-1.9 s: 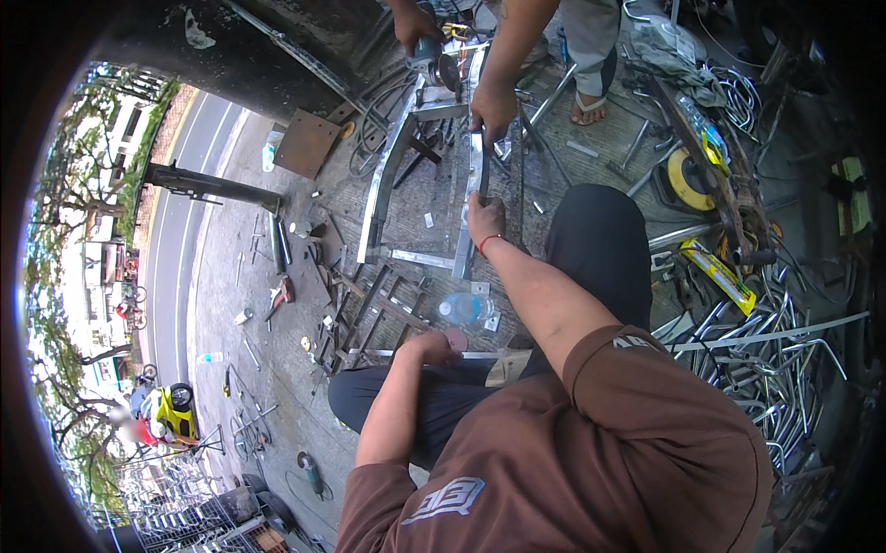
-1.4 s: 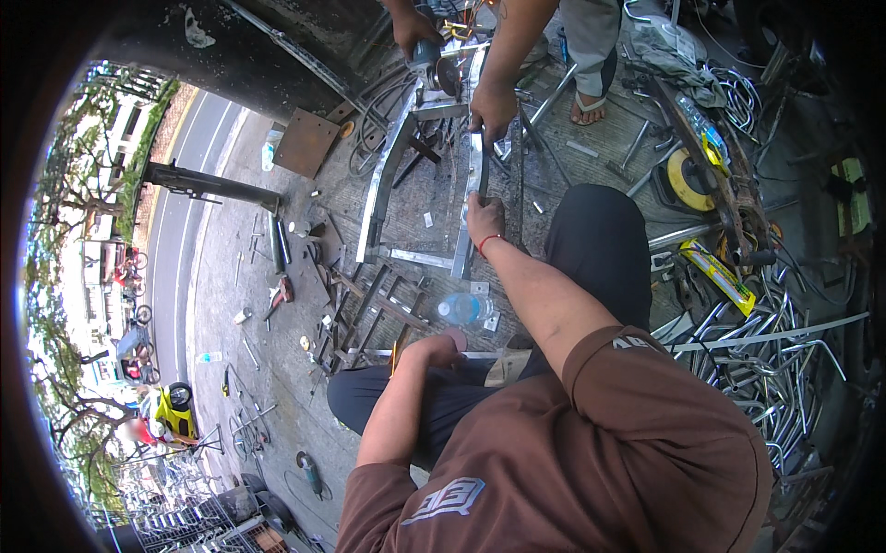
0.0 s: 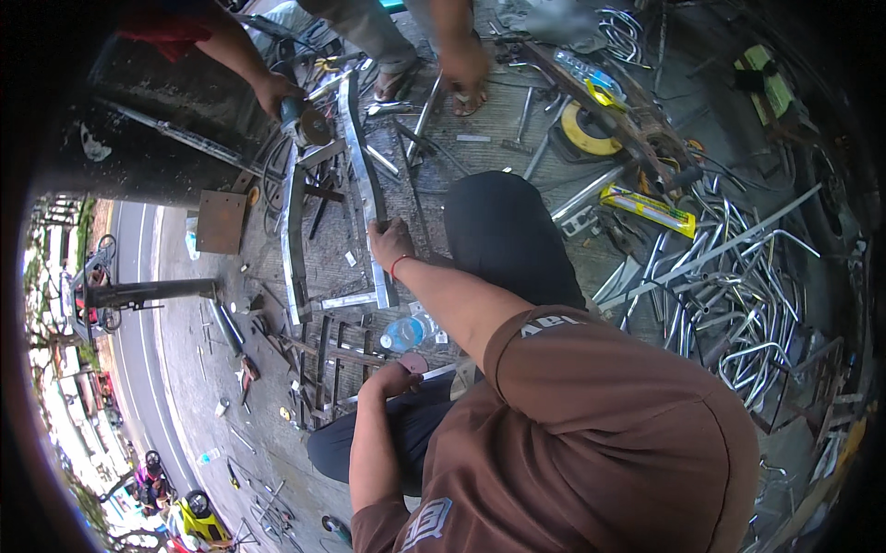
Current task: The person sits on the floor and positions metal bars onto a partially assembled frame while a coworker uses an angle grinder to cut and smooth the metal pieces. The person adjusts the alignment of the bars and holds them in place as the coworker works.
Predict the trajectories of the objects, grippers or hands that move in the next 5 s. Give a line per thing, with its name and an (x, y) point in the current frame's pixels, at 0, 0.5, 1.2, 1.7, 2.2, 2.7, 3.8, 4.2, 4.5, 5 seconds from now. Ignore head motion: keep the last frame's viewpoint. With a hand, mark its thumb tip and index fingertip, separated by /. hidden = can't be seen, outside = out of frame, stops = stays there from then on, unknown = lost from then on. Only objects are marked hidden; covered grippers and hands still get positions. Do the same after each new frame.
left hand: (422, 376)/(417, 387) (420, 384)/(419, 385) (419, 377)/(418, 383) (419, 376)/(418, 382) (422, 373)/(420, 383) (418, 375)/(417, 381) (421, 373)/(419, 382) (432, 385)/(424, 388) (451, 372)/(446, 369) (505, 297)/(507, 294)

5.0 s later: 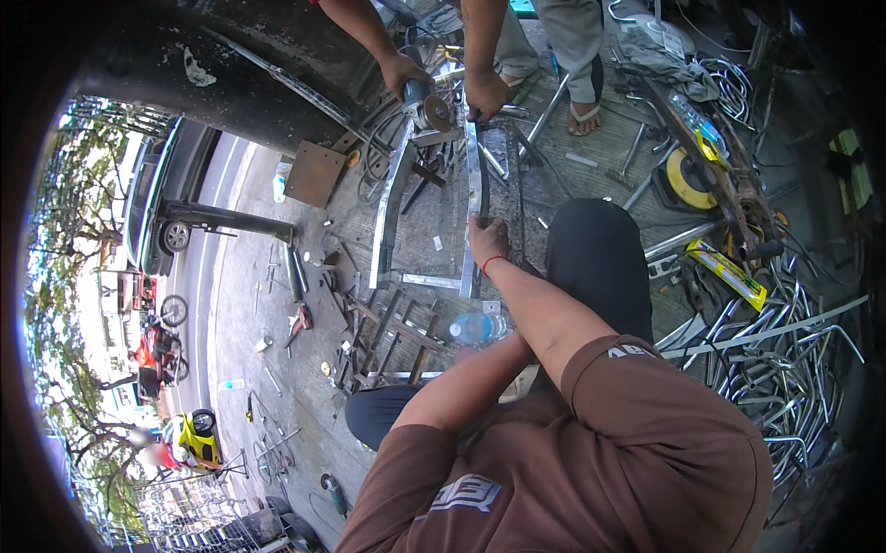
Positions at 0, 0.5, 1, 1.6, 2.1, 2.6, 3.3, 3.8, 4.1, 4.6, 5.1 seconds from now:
left hand: (576, 320)/(578, 318) (577, 326)/(577, 322) (581, 329)/(580, 321) (474, 363)/(473, 338) (486, 351)/(481, 325) (483, 350)/(477, 323) (483, 350)/(479, 324) (483, 351)/(480, 325) (484, 350)/(481, 324) (456, 314)/(441, 296) (391, 263)/(382, 265)
right hand: (469, 215)/(487, 224) (472, 216)/(481, 226) (473, 215)/(484, 225) (477, 213)/(486, 224) (491, 204)/(505, 218) stops

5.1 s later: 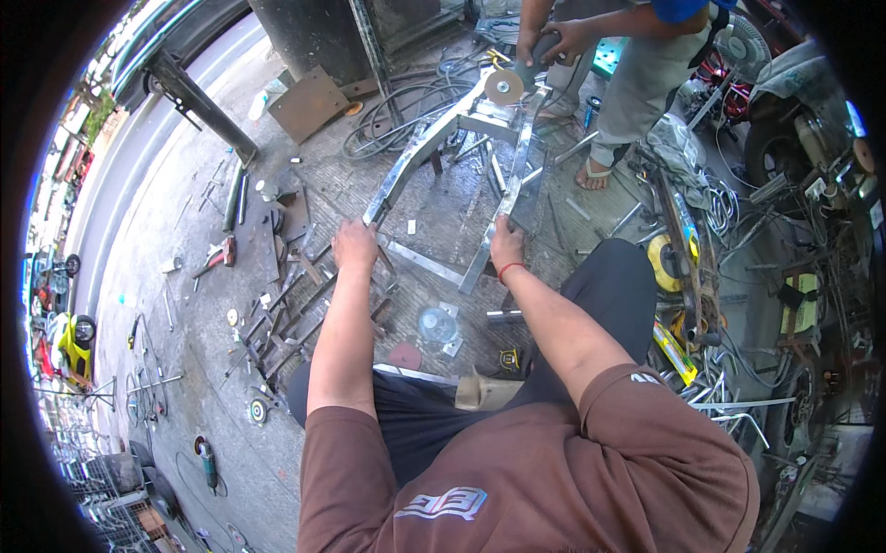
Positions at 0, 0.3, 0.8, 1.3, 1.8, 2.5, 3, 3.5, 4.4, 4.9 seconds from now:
right hand: (501, 214)/(505, 232) (488, 219)/(502, 230) (509, 216)/(516, 216) (503, 216)/(501, 230) stops

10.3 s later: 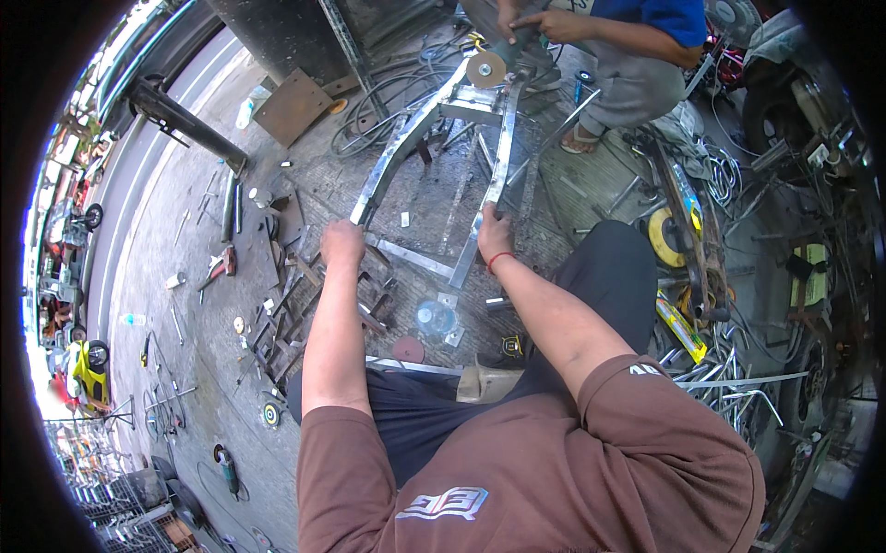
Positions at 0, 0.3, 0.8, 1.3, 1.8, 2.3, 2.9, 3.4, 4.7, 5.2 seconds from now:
left hand: (358, 228)/(349, 230) (359, 228)/(349, 230) (359, 228)/(349, 229) (361, 228)/(347, 229) (362, 228)/(347, 228) (362, 228)/(347, 229) (361, 228)/(349, 229) (361, 229)/(350, 229) (359, 228)/(347, 230) (336, 229)/(317, 222)

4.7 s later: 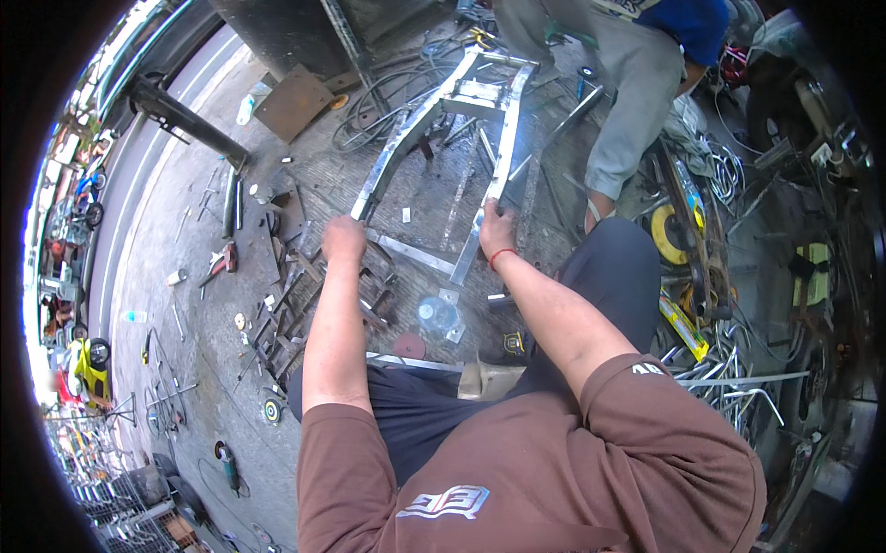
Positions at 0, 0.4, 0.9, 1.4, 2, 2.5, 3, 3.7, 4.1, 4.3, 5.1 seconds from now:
silver welded metal frame: (450, 160) (448, 160) (469, 168) (472, 161) (450, 161) (461, 155) (436, 167) (443, 164) (449, 161) stops
left hand: (360, 223)/(348, 226) (337, 225)/(318, 218) (291, 371)/(284, 367) (436, 415)/(424, 408) (373, 419)/(373, 415) (282, 281)/(258, 263) (381, 271)/(369, 262) (373, 244)/(362, 243) (368, 249)/(359, 246) stops
right hand: (489, 198)/(494, 216) (484, 199)/(497, 212) (512, 205)/(516, 195) (520, 187)/(515, 185) (498, 196)/(497, 215) (504, 181)/(506, 196) (508, 174)/(505, 189) (500, 175)/(492, 188) (496, 182)/(489, 193) stops

